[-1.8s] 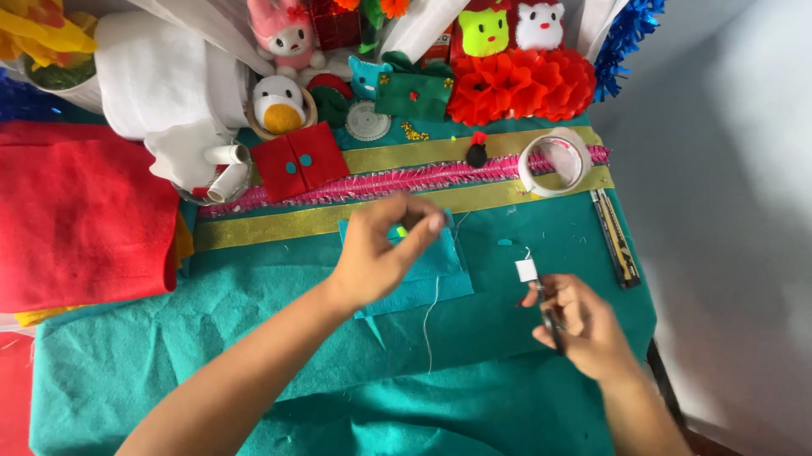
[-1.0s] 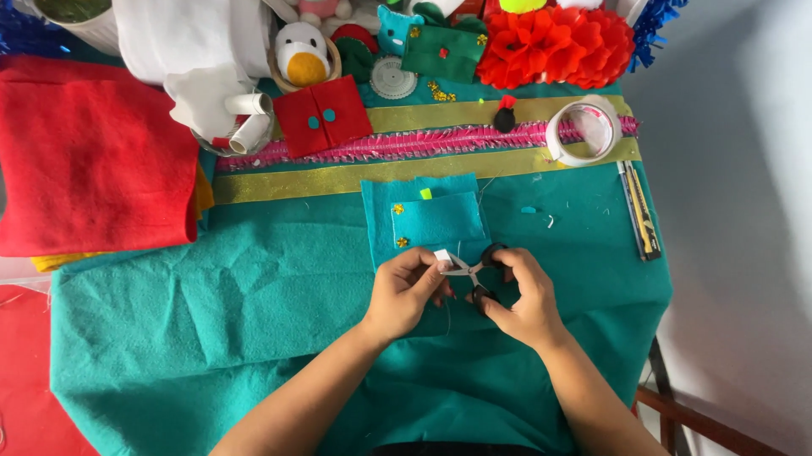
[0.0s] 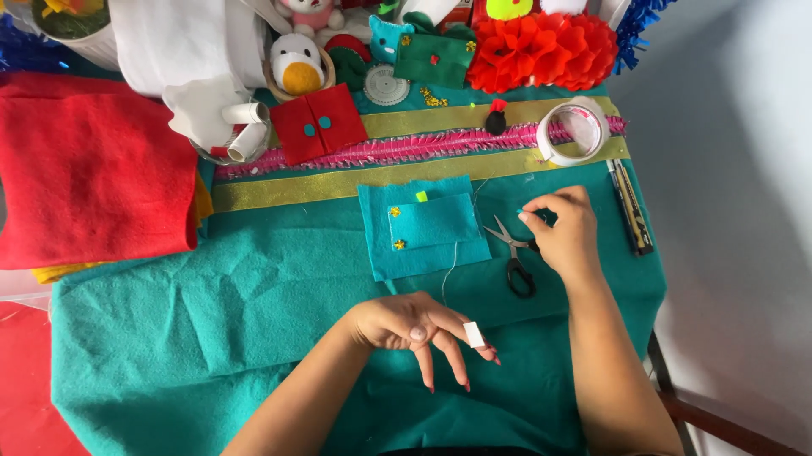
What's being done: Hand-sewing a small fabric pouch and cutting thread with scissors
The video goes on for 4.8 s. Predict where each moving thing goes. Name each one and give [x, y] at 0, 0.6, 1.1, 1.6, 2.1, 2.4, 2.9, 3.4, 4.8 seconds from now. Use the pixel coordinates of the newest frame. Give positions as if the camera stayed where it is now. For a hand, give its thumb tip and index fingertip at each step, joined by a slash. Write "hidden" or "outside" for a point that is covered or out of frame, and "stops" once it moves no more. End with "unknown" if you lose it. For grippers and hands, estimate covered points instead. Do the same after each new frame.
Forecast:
white square of double-sided tape: [473, 334] [487, 330] [487, 331] [488, 329] [487, 329] [487, 329] [486, 325] [486, 323] [476, 278]
small teal felt scrap: [523, 212] [561, 216] [595, 220] stops
left hand: [425, 339]/[483, 348] [434, 344]/[490, 345] [437, 347]/[490, 346] [438, 347]/[491, 343] [438, 348]/[489, 341] [438, 349]/[489, 341] [438, 345]/[489, 338] [440, 339]/[488, 335] [416, 318]/[485, 289]
right hand: [523, 216]/[526, 209] [531, 224]/[554, 219] [606, 200]/[612, 201] [592, 202]/[603, 213] [601, 208]/[604, 212] [605, 193]/[607, 211] [609, 191]/[597, 183] [632, 202]/[614, 212] [476, 267]/[473, 254]

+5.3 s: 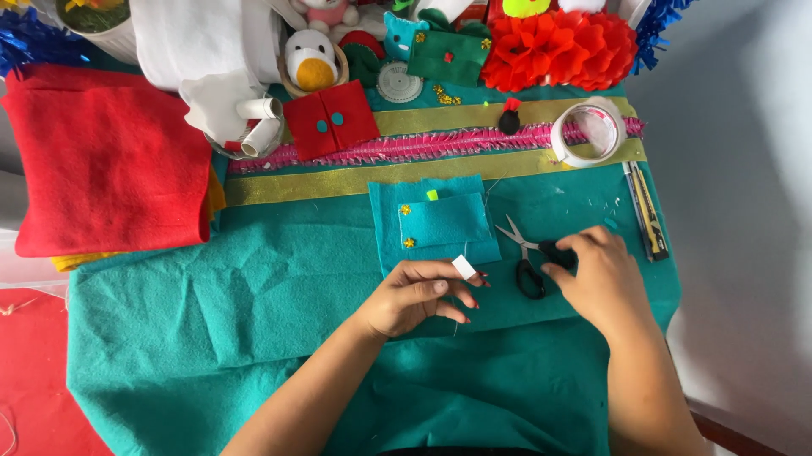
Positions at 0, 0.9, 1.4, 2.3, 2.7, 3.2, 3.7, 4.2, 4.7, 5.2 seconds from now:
black-handled scissors: [528, 250] [536, 319] [525, 351] [518, 345] [510, 327] [500, 299] [492, 289] [492, 286] [492, 283] [492, 279]
white square of double-sided tape: [463, 267] [465, 288] [472, 312] [472, 315] [464, 314] [425, 249] [405, 234] [442, 249] [457, 263] [454, 266]
tiny strip of double-sided tape: hidden hidden hidden hidden hidden [465, 288] [450, 272] [484, 278] [484, 273] [491, 279]
left hand: [444, 289]/[473, 275] [463, 314]/[463, 302] [460, 322]/[464, 325] [465, 322]/[460, 331] [460, 318]/[457, 323] [458, 298]/[430, 250] [430, 279]/[412, 235] [444, 297]/[447, 247] [469, 331]/[458, 257] [476, 337]/[458, 259]
right hand: [550, 267]/[564, 250] [537, 359]/[527, 320] [527, 389]/[524, 367] [518, 379]/[521, 364] [523, 353]/[511, 330] [519, 319]/[520, 290] [518, 318]/[513, 286] [489, 285]/[489, 268] [488, 277]/[488, 270] [500, 278]/[499, 284]

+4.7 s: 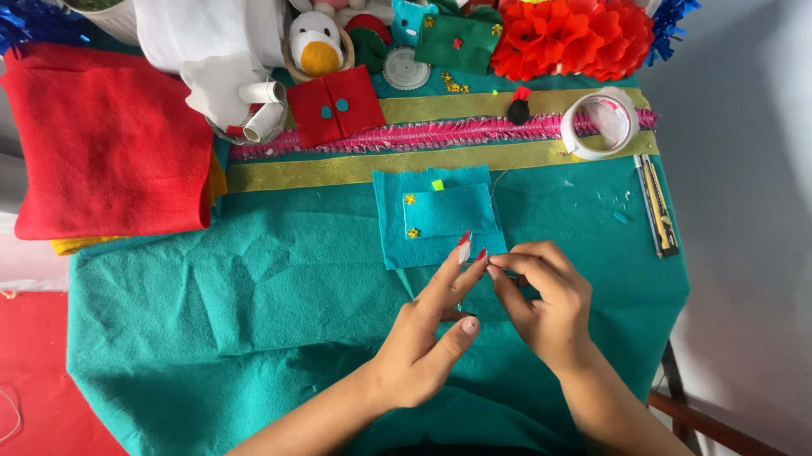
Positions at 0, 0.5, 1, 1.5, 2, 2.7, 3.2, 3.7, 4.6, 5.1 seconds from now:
white square of double-sided tape: [463, 252] [460, 255] [428, 225] [425, 226] [430, 251] [411, 226] [436, 255] [438, 249] [444, 240] [424, 232]
tiny strip of double-sided tape: [490, 263] [497, 269] [497, 310] [495, 310] [493, 300] [492, 297] hidden hidden hidden [497, 295]
left hand: [474, 321]/[464, 246] [481, 327]/[464, 248] [488, 310]/[435, 226] [488, 308]/[433, 225] [488, 302]/[441, 242] [489, 305]/[423, 223] [493, 303]/[444, 243] [489, 300]/[446, 239] [497, 301]/[449, 234] [491, 299]/[429, 228]
right hand: [494, 268]/[494, 260] [506, 268]/[505, 274] [504, 309]/[502, 320] [502, 315]/[500, 316] [502, 308]/[493, 311] [508, 305]/[496, 303] [496, 304]/[485, 319] [499, 298]/[477, 309] [501, 301]/[485, 314] [511, 299]/[500, 298]

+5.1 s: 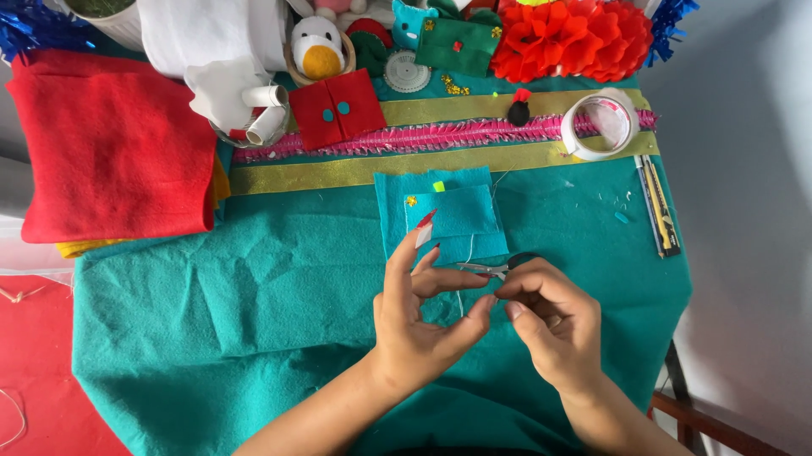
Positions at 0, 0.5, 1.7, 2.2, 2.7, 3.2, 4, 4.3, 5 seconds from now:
white square of double-sided tape: [424, 234] [432, 244] [440, 261] [434, 244] [418, 215] [427, 217] [424, 223] [426, 217] [452, 210]
tiny strip of double-sided tape: [496, 296] hidden [502, 292] [492, 290] hidden hidden [486, 262] [487, 258] [489, 228]
white tape backing paper: hidden hidden hidden [498, 290] [614, 206] [617, 208] [623, 212] stops
left hand: [490, 300]/[429, 230] [496, 304]/[435, 238] [499, 305]/[445, 258] [486, 292]/[439, 240] [467, 281]/[423, 217] [476, 281]/[431, 215] [486, 272]/[427, 215] [486, 262]/[429, 211] [469, 245]/[455, 201]
right hand: [511, 301]/[499, 300] [504, 300]/[498, 310] [510, 296]/[505, 302] [507, 291]/[503, 300] [629, 208]/[625, 205] [592, 217]/[587, 214] [489, 264]/[486, 270] [491, 261]/[491, 268] [502, 230]/[497, 232]

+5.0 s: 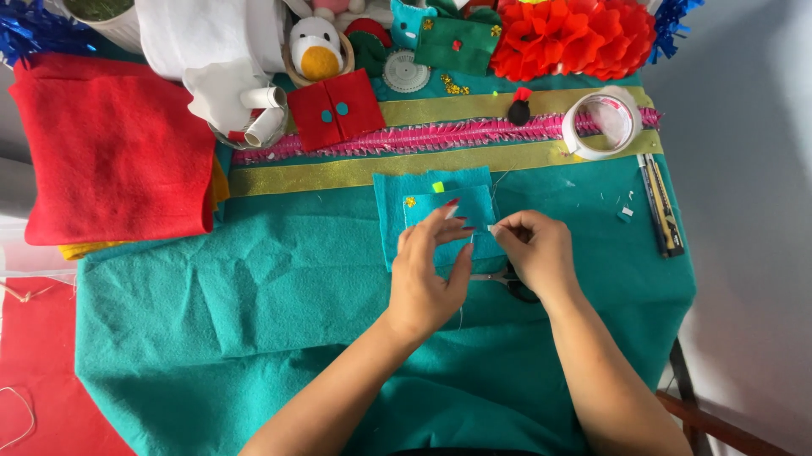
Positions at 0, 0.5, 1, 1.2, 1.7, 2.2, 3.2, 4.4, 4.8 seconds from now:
white square of double-sided tape: [450, 212] [385, 195] [421, 216] [412, 210] [318, 185] [318, 187] [320, 187] [388, 199] [384, 197]
tiny strip of double-sided tape: [490, 228] [490, 226] [438, 210] [431, 214] [412, 235] [410, 236] [408, 235] hidden [412, 236]
left hand: [468, 246]/[454, 202] [416, 227]/[386, 190] [419, 244]/[421, 208] [413, 236]/[409, 200] [381, 222]/[318, 185] [383, 223]/[317, 186] [383, 222]/[317, 187] [407, 231]/[385, 196] [403, 233]/[380, 196]
right hand: [503, 231]/[498, 232] [498, 229]/[493, 230] [442, 209]/[437, 218] [434, 215]/[431, 222] [419, 234]/[419, 234] [417, 235]/[418, 239] [413, 231]/[413, 235] [423, 234]/[432, 237] [431, 233]/[425, 235]

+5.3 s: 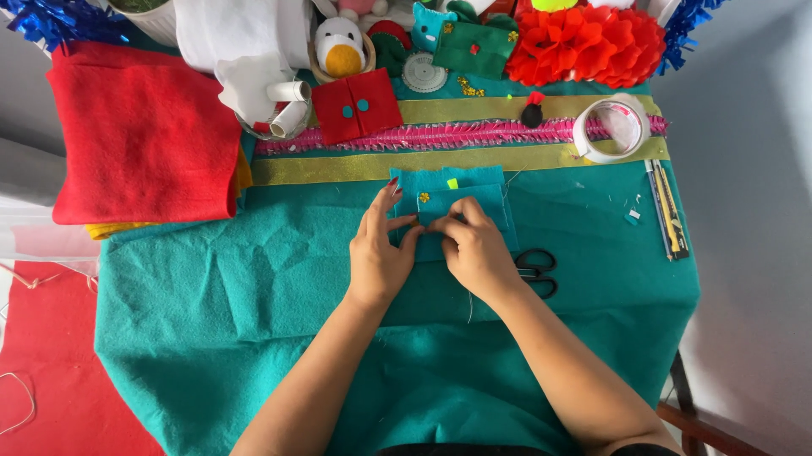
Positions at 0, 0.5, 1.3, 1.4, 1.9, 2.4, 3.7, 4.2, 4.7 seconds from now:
white square of double-sided tape: [393, 189] [393, 189] [376, 188] [366, 190] [412, 228] [382, 182] [368, 180] [368, 183] [373, 193]
left hand: [416, 228]/[386, 184] [415, 228]/[387, 185] [412, 224]/[371, 182] [412, 225]/[364, 186] [431, 230]/[413, 213] [417, 237]/[384, 177] [398, 227]/[369, 174] [398, 227]/[370, 177] [388, 222]/[379, 187]
right hand: [451, 231]/[433, 232] [451, 231]/[433, 231] [456, 231]/[434, 227] [455, 225]/[437, 219] [433, 226]/[436, 223] [429, 225]/[430, 225] [440, 226]/[428, 230] [435, 235]/[425, 238] [500, 206]/[495, 196]

